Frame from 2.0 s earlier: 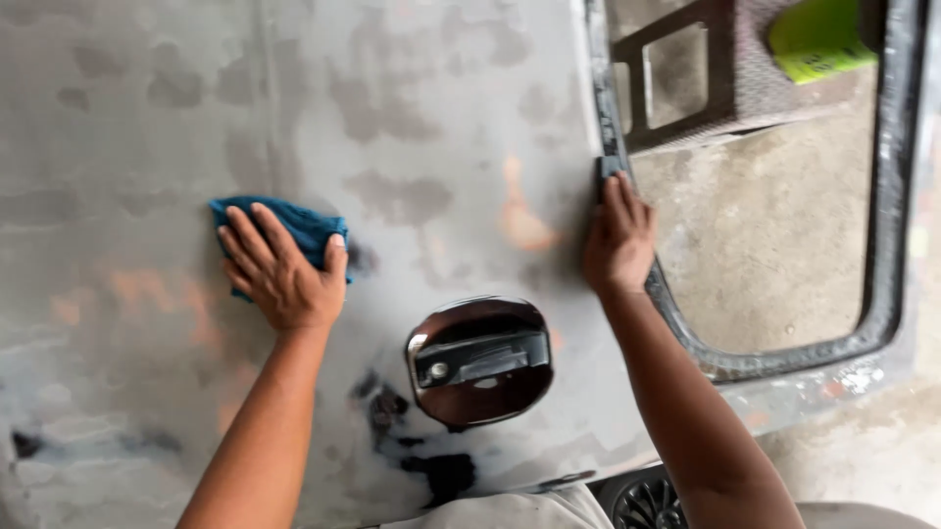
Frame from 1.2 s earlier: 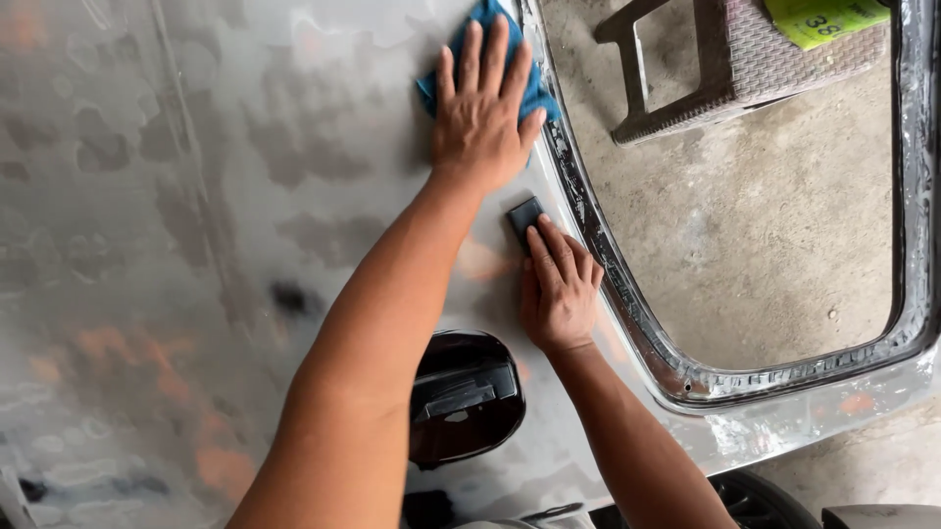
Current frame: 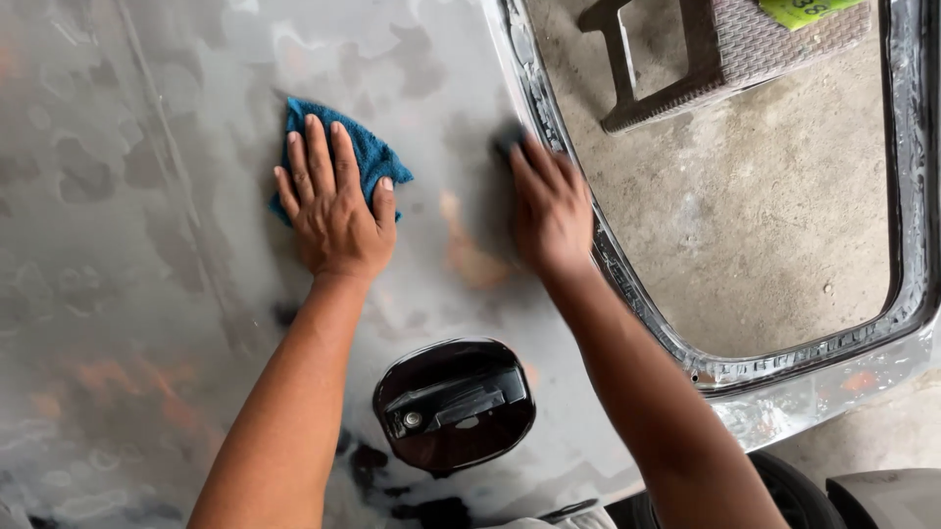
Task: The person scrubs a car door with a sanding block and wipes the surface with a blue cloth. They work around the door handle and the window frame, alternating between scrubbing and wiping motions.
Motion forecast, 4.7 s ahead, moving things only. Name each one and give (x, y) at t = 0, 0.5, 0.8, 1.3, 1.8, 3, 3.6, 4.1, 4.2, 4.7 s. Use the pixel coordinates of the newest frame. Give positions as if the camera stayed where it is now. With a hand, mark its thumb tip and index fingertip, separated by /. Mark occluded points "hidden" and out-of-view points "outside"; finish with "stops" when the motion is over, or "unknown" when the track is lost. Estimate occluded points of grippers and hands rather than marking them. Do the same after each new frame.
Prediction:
blue cloth: (335, 162) (334, 162) (331, 162) (331, 162) (332, 158) (334, 166) (542, 251) (531, 236) (514, 238) (261, 352)
black sanding block: (512, 144) (529, 211) (471, 31) (516, 176) (477, 230) (530, 263) (579, 310) (573, 303) stops
left hand: (384, 181)/(332, 126) (385, 183)/(333, 129) (383, 183)/(331, 126) (383, 180)/(330, 125) (385, 180)/(332, 125) (394, 180)/(336, 121) (576, 288)/(578, 230) (563, 263)/(555, 204) (550, 275)/(550, 216) (305, 355)/(244, 322)
right hand: (526, 184)/(516, 149) (543, 244)/(533, 218) (496, 79)/(480, 47) (530, 205)/(526, 185) (510, 272)/(483, 242) (548, 301)/(536, 274) (578, 341)/(576, 316) stops

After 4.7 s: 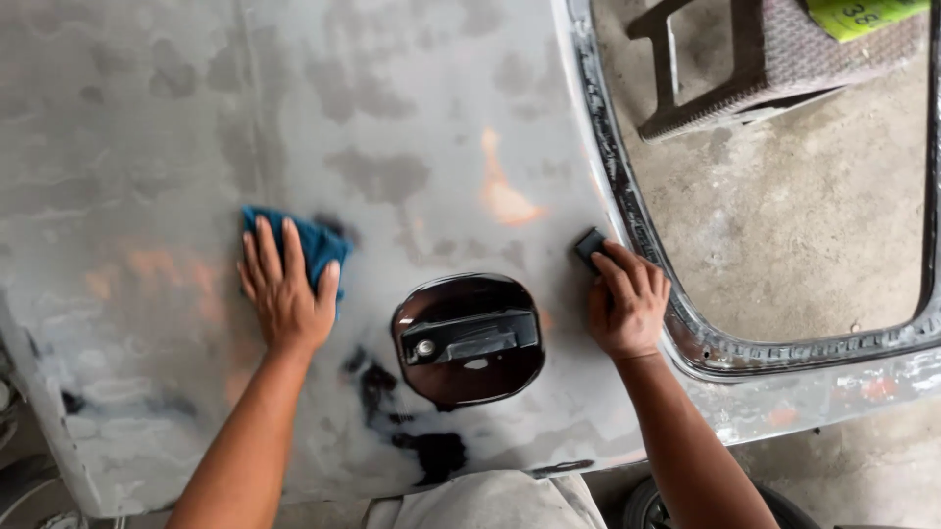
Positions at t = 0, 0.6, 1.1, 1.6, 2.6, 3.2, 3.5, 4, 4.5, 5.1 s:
blue cloth: (297, 253) (267, 317) (265, 316) (263, 315) (265, 314) (266, 314) (262, 214) outside outside (205, 147)
black sanding block: (593, 248) (369, 211) (380, 161) (509, 90) (407, 23) outside (291, 114) (526, 4) (541, 4) (245, 54)
left hand: (336, 264)/(287, 223) (312, 327)/(267, 289) (310, 328)/(267, 288) (309, 329)/(266, 287) (311, 329)/(271, 289) (313, 329)/(272, 290) (317, 230)/(266, 184) outside (378, 1)/outside (245, 151)/(192, 115)
right hand: (601, 281)/(596, 253) (375, 274)/(392, 209) (366, 238)/(381, 173) (496, 139)/(504, 94) (428, 83)/(409, 40) (461, 55)/outside (331, 172)/(308, 121) (510, 58)/(531, 7) (520, 55)/(548, 8) (284, 119)/(255, 71)

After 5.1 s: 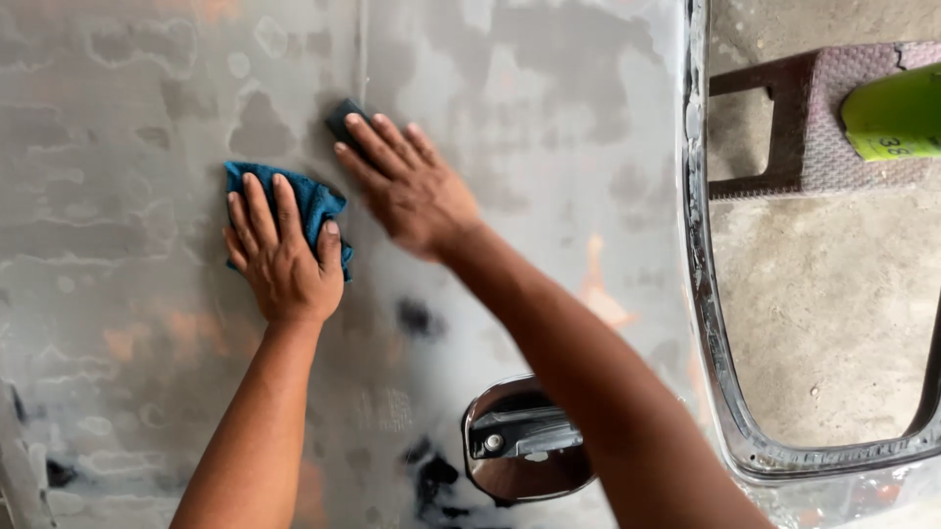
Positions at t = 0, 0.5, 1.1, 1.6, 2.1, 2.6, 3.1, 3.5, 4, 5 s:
blue cloth: (288, 215) (287, 215) (319, 179) (648, 44) (406, 69) (345, 314) (318, 244) (316, 245) (314, 243) (330, 266)
black sanding block: (350, 122) (387, 60) (613, 171) (652, 185) (653, 191) (473, 68) (555, 31) (652, 28) (580, 11) (432, 296)
left hand: (332, 223)/(277, 178) (332, 221)/(275, 177) (377, 189)/(312, 138) (694, 87)/(693, 9) (452, 97)/(415, 24) (400, 336)/(347, 283) (376, 262)/(313, 208) (375, 263)/(313, 210) (374, 263)/(312, 208) (388, 287)/(333, 232)
right hand: (379, 194)/(356, 139) (383, 145)/(374, 90) (563, 239)/(597, 181) (594, 243)/(633, 193) (591, 244)/(633, 193) (441, 160)/(464, 83) (499, 97)/(543, 38) (567, 76)/(624, 24) (530, 81)/(576, 13) (463, 343)/(447, 293)

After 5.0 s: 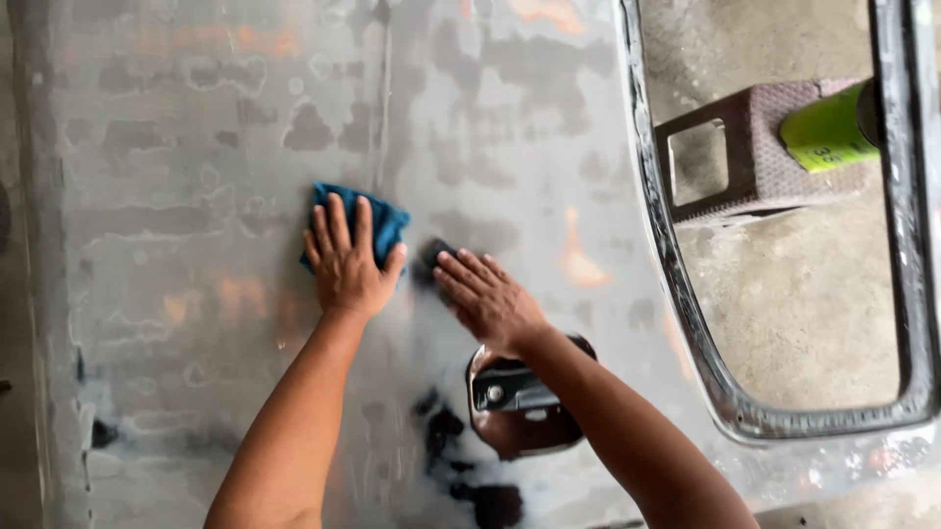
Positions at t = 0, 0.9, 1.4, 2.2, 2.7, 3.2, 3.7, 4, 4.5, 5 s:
blue cloth: (356, 225) (294, 497) (384, 528) (113, 520) (85, 524) (57, 449) outside outside outside outside
black sanding block: (438, 257) (422, 473) (513, 504) (392, 512) (130, 493) (130, 463) (96, 453) (36, 367) (16, 80) outside
left hand: (402, 244)/(359, 198) (332, 506)/(301, 470) outside/(400, 507) outside/(122, 504) outside/(95, 517) (40, 478)/(66, 448) outside outside outside outside
right hand: (465, 299)/(451, 253) (444, 523)/(421, 486) outside/(508, 502) (337, 523)/(387, 506) outside/(117, 508) (91, 505)/(119, 469) (69, 468)/(98, 452) (15, 394)/(30, 367) (11, 114)/(11, 70) outside

